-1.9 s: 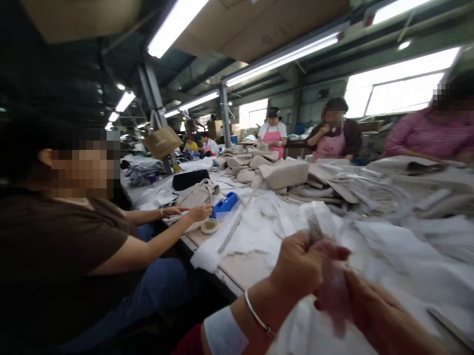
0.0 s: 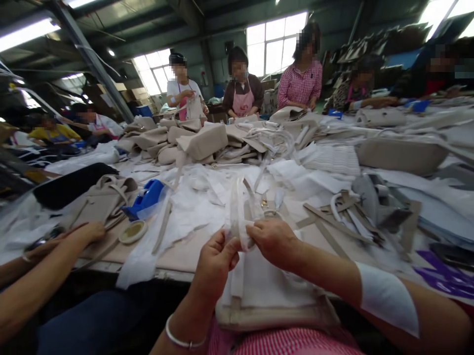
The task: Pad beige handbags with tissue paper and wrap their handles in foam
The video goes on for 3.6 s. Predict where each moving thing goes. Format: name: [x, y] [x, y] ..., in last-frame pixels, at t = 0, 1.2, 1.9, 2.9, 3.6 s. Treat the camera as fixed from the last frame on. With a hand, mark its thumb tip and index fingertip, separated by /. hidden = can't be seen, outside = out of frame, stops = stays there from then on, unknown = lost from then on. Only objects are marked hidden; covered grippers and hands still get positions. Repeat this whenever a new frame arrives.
beige handbag: [270, 281] [276, 284] [278, 286] [276, 293] [275, 290]
white foam strap wrap: [238, 215] [244, 214] [250, 224] [250, 220] [254, 229]
left hand: [239, 238]/[240, 236] [250, 248]/[248, 257] [260, 263]/[262, 258] [256, 248]/[257, 249] [259, 263]/[259, 263]
right hand: [253, 237]/[252, 239] [253, 248]/[257, 257] [254, 251]/[263, 259] [256, 257]/[259, 263] [251, 258]/[254, 261]

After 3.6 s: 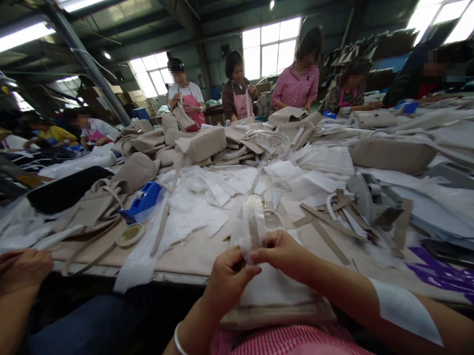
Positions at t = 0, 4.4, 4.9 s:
beige handbag: [273, 288] hidden [264, 282]
white foam strap wrap: [252, 229] hidden [256, 251]

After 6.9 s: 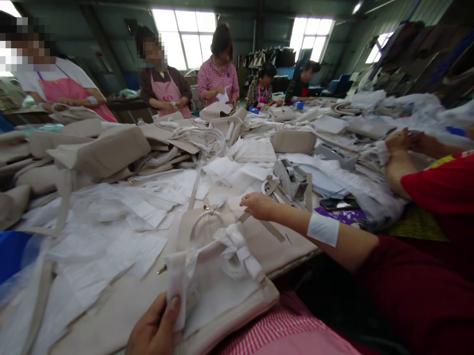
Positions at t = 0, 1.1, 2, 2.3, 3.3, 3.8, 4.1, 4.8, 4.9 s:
beige handbag: [213, 286] [218, 287] [218, 289] [216, 291] [219, 290] [220, 304] [216, 308] [204, 295] [207, 310]
white foam strap wrap: [178, 281] [181, 280] [181, 280] [177, 288] [174, 285] [176, 284] [181, 285] [176, 298] [178, 295]
flat beige strip: [271, 229] [271, 229] [251, 218] [249, 223] [212, 255] [188, 298] [220, 340] outside outside
left hand: [180, 298]/[183, 296] [185, 291]/[185, 287] [185, 295]/[189, 289] [179, 299]/[187, 304] [174, 293]/[175, 279] [177, 296]/[173, 281] [177, 302]/[167, 282] [181, 321]/[152, 294] [184, 317]/[151, 295]
right hand: [246, 212]/[241, 208] [270, 213]/[270, 209] [253, 229]/[256, 226] [250, 234]/[254, 232] [231, 247]/[234, 252] [207, 288]/[205, 292] [201, 316]/[176, 304] [164, 329]/[161, 330] [167, 327]/[165, 321]

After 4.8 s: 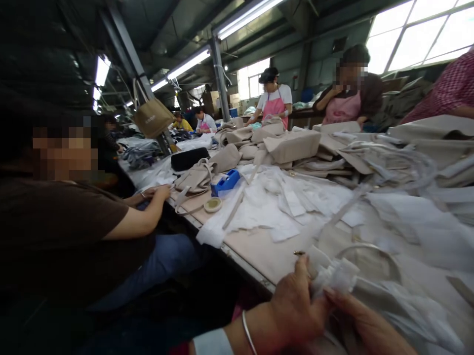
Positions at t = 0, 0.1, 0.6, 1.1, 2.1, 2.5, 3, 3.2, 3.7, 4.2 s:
beige handbag: [374, 311] [372, 326] [368, 324] [376, 339] [371, 335] [369, 338] [378, 346] [381, 349] [377, 337] [378, 343]
white foam strap wrap: [335, 279] [337, 279] [340, 276] [337, 283] [331, 282] [327, 291] [327, 293] [327, 293] [347, 290] [328, 288]
flat beige strip: [347, 333] [355, 341] outside [347, 307] outside [334, 288] [334, 297] [334, 301] outside hidden
left hand: [334, 300]/[305, 255] [339, 300]/[303, 256] [335, 296]/[324, 302] [337, 298]/[333, 294] [333, 299]/[333, 299] [339, 306]/[335, 308] [338, 301]/[335, 311] [334, 301]/[331, 311] [341, 301]/[332, 309] [344, 307]/[336, 312]
right hand: [325, 289]/[317, 286] [328, 291]/[321, 284] [335, 288]/[329, 285] [360, 321]/[358, 329] [357, 325]/[338, 320] [329, 289]/[329, 297] [335, 299]/[338, 302] [329, 295]/[329, 301] outside/[464, 300] [333, 295]/[336, 301]

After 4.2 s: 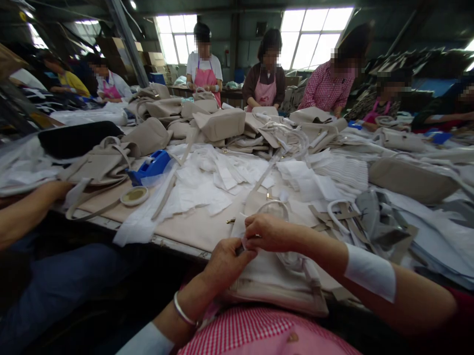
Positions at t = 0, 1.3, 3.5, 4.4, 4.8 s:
beige handbag: [273, 264] [270, 266] [280, 256] [273, 257] [272, 256]
left hand: [255, 251]/[251, 257] [255, 253]/[248, 263] [255, 240]/[252, 242] [249, 246]/[247, 248] [248, 246]/[246, 250]
right hand: [249, 246]/[251, 249] [250, 252]/[253, 254] [380, 233]/[378, 241] [251, 241]/[258, 253] [250, 238]/[255, 251]

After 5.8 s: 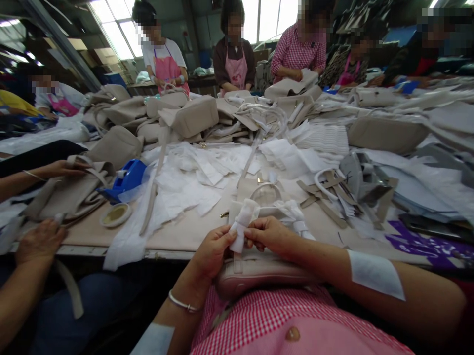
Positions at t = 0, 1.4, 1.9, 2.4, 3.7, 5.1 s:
beige handbag: [265, 248] [272, 248] [272, 244] [273, 240] [236, 199] [271, 227]
left hand: [240, 232]/[249, 235] [252, 220]/[251, 231] unknown
right hand: [245, 234]/[250, 243] [289, 222]/[284, 232] unknown

